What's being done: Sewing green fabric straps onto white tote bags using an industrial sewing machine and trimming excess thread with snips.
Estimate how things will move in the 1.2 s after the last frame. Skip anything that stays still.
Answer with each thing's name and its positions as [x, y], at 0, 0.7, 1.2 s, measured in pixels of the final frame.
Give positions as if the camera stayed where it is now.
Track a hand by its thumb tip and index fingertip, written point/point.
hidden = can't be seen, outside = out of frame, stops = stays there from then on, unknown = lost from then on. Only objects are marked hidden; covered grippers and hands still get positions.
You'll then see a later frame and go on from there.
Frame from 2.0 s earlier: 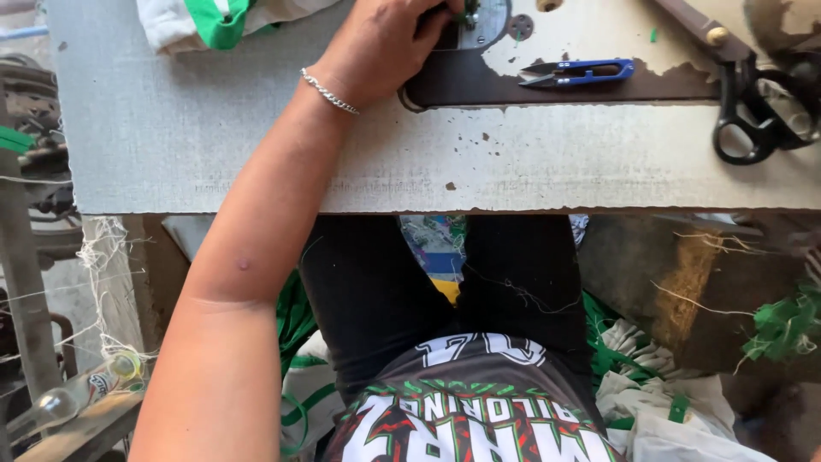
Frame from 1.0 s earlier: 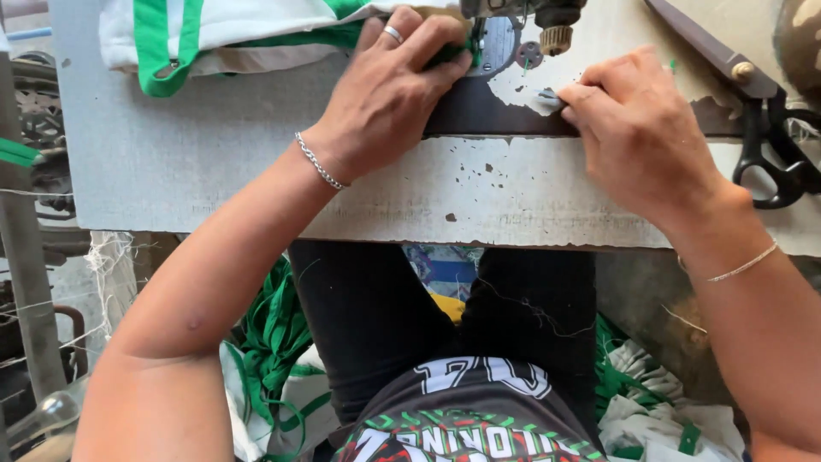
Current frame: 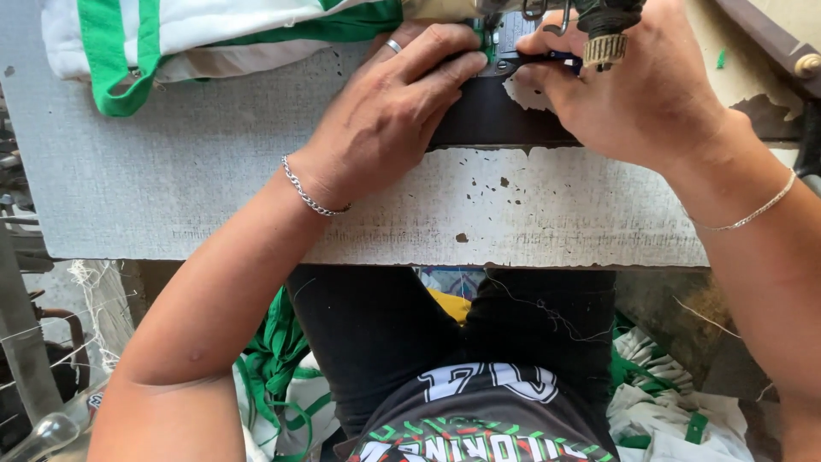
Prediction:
blue thread snips: [549, 59] [537, 60] [527, 60]

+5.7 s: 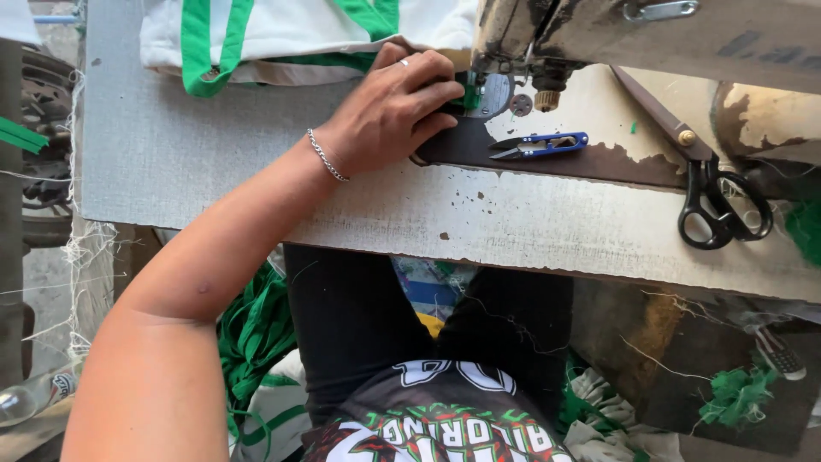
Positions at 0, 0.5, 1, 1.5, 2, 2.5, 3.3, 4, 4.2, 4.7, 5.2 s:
white tote bag with green straps: [308, 36] [307, 31] [296, 88] [302, 72] [285, 90] [281, 118] [372, 165] [361, 174] [358, 175] [355, 171] [350, 179]
blue thread snips: [540, 145] [540, 145] [540, 145] [540, 145] [540, 145] [540, 145] [518, 152] [386, 285] [385, 285] [391, 284] [411, 277]
left hand: [461, 114]/[460, 94] [465, 123]/[446, 108] [349, 164]/[361, 182] [422, 150]/[426, 160] [372, 124]/[388, 142] [380, 200]/[382, 202] [362, 289]/[363, 286] [350, 298]/[361, 301] [364, 304]/[372, 308] [373, 307]/[381, 310] [379, 305]/[371, 302]

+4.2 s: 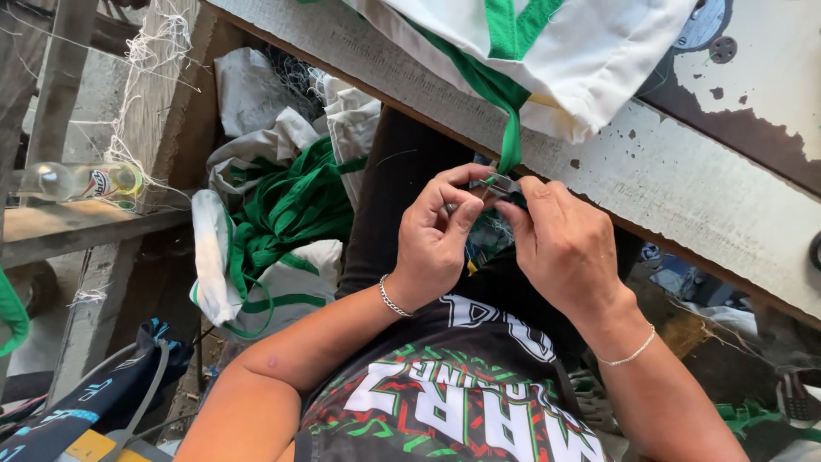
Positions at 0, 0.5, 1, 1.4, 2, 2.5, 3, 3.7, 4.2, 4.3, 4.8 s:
white tote bag with green straps: [539, 51] [537, 46] [530, 52] [537, 52] [538, 52] [540, 57] [532, 45] [516, 27] [510, 25] [518, 8] outside
blue thread snips: [505, 187] [512, 189] [533, 190] [517, 192] [517, 194] [517, 190] [767, 142] [771, 162] stops
left hand: [475, 200]/[477, 207] [481, 207]/[486, 213] [493, 205]/[480, 201] [513, 198]/[506, 174] [499, 195]/[500, 174] [501, 195]/[501, 179] [481, 185]/[483, 177] [514, 254]/[519, 253] [442, 118]/[446, 104] [354, 8]/outside unknown
right hand: [502, 201]/[517, 182] [512, 200]/[526, 187] [534, 205]/[544, 186] [516, 207]/[525, 192] [506, 204]/[515, 189] [513, 200]/[521, 194] [750, 142]/[791, 130] [563, 168]/[549, 150] [513, 173]/[532, 155] [523, 167]/[534, 176] [592, 122]/[635, 134]

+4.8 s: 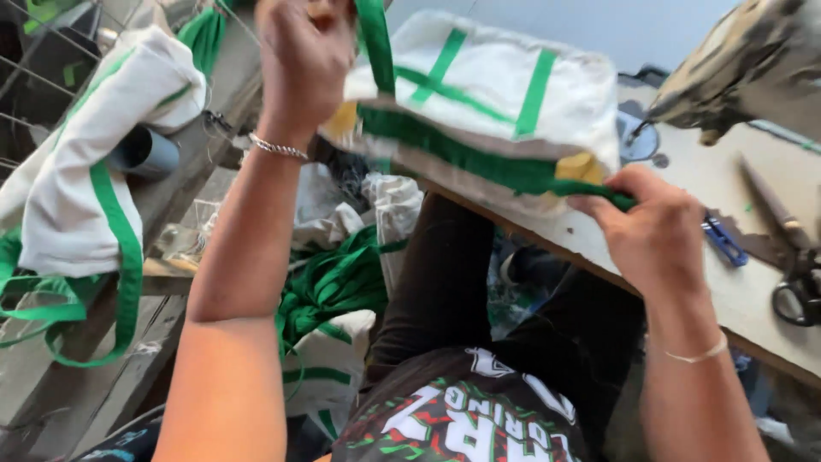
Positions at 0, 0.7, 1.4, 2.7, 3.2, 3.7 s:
white tote bag with green straps: [481, 109] [488, 127] [433, 141] outside outside outside
right hand: [575, 195]/[603, 202] [540, 167]/[540, 164] [544, 210]/[534, 193] outside unknown

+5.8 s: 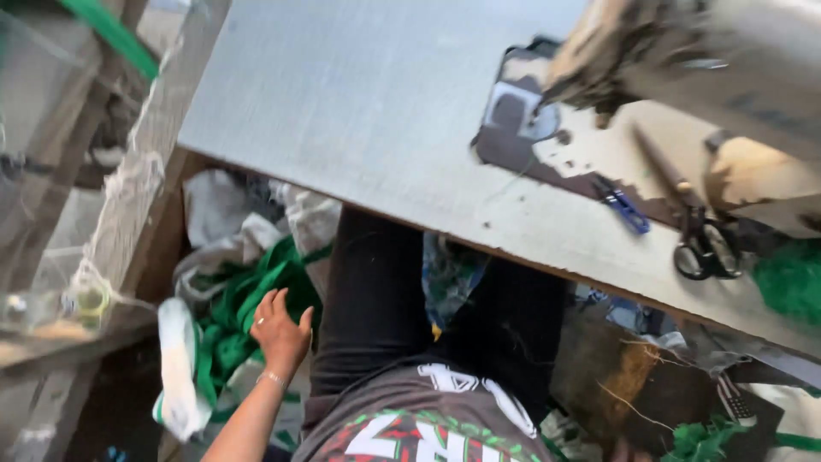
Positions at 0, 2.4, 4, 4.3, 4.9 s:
white tote bag with green straps: hidden [249, 392] [419, 88] [417, 93] [388, 48]
left hand: [307, 313]/[283, 295] [45, 290]/outside [359, 146]/[381, 142] [369, 155]/[384, 151] [425, 208]/[405, 158]
right hand: [633, 407]/[641, 421] [418, 231]/[422, 191] [377, 157]/[369, 171] [377, 193]/[391, 175] [229, 123]/[210, 114]

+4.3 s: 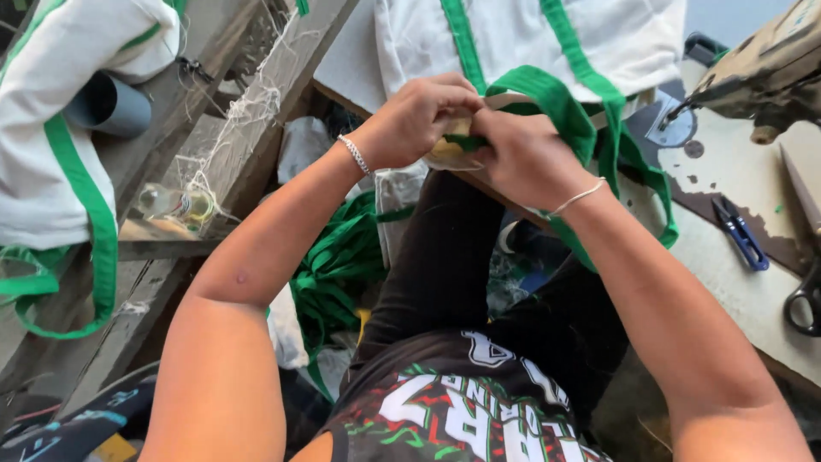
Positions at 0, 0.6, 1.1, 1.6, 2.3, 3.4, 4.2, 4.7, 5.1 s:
white tote bag with green straps: [532, 58] [533, 2] outside [491, 74] [501, 77] [503, 65] stops
large black-handled scissors: [808, 250] [808, 250] [808, 250] [808, 250] [808, 250] [816, 310] [650, 212] [667, 216] [662, 253]
left hand: [467, 117]/[483, 115] [531, 177]/[521, 123] outside/[581, 12] [609, 181]/[597, 174] [617, 185]/[600, 179] [625, 153]/[603, 163] [628, 154]/[625, 159] [628, 154]/[612, 162] [615, 157]/[628, 151]
right hand: [465, 158]/[483, 141] [359, 63]/[346, 51] [662, 60]/[639, 80] [634, 179]/[618, 182] [639, 192]/[633, 189] [761, 359]/[812, 398] [601, 269]/[662, 278] [616, 274]/[691, 304] [618, 306]/[660, 330]

